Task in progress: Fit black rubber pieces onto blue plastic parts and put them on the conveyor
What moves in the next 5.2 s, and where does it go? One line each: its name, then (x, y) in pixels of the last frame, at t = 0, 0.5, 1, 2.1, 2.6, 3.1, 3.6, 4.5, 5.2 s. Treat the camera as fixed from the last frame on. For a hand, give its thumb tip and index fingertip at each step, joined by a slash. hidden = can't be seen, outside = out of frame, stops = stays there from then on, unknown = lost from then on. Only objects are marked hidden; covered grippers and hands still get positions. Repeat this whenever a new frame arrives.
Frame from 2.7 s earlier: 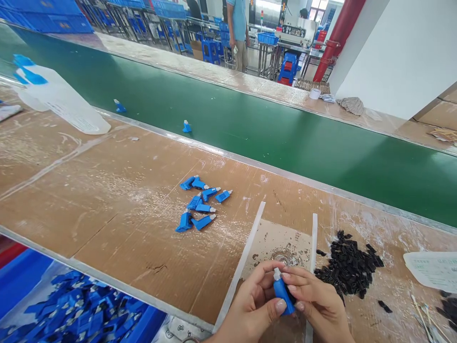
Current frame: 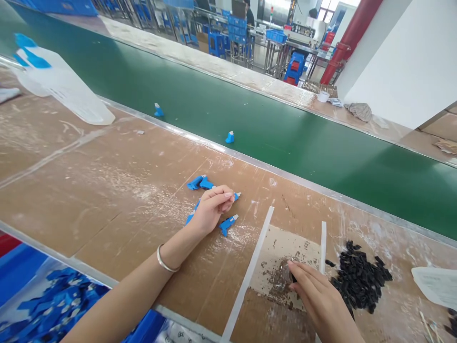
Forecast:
blue plastic part with white tip: (230, 138) (230, 138) (254, 140) outside (290, 341) (249, 276) (241, 276) hidden (226, 224)
left hand: (234, 195)/(232, 204) (238, 154)/(234, 147) (251, 149)/(251, 146) (271, 328)/(291, 320) (262, 307)/(282, 292) (235, 271)/(247, 263) (233, 270)/(243, 265) (236, 201)/(236, 194) (268, 218)/(273, 221)

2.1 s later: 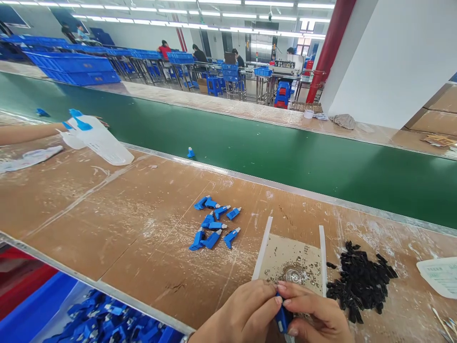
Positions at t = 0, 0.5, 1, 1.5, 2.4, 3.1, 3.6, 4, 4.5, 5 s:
blue plastic part with white tip: (283, 319) (281, 317) (249, 275) (243, 276) hidden (230, 236) stops
blue plastic part with white tip: (191, 153) (191, 153) (191, 153) (191, 153) (191, 153) (191, 153) (191, 153) (191, 153) (246, 163) (381, 288)
small black rubber piece: hidden hidden hidden hidden hidden (319, 285) (297, 279) (293, 278) (314, 265) (337, 280)
left hand: (270, 317)/(285, 304) (264, 305)/(278, 286) (240, 277)/(250, 269) (238, 276)/(246, 270) (237, 213)/(236, 207) (267, 227)/(272, 229) (267, 227)/(271, 229) (262, 221)/(267, 221) (251, 162)/(247, 162) (315, 273)/(319, 248)
right hand: (292, 331)/(286, 305) outside/(274, 305) (344, 284)/(335, 275) (336, 281)/(330, 276) (331, 303)/(311, 282) (325, 292)/(311, 278) (302, 285)/(290, 270) (301, 281)/(286, 274) (317, 274)/(314, 262) (349, 292)/(341, 280)

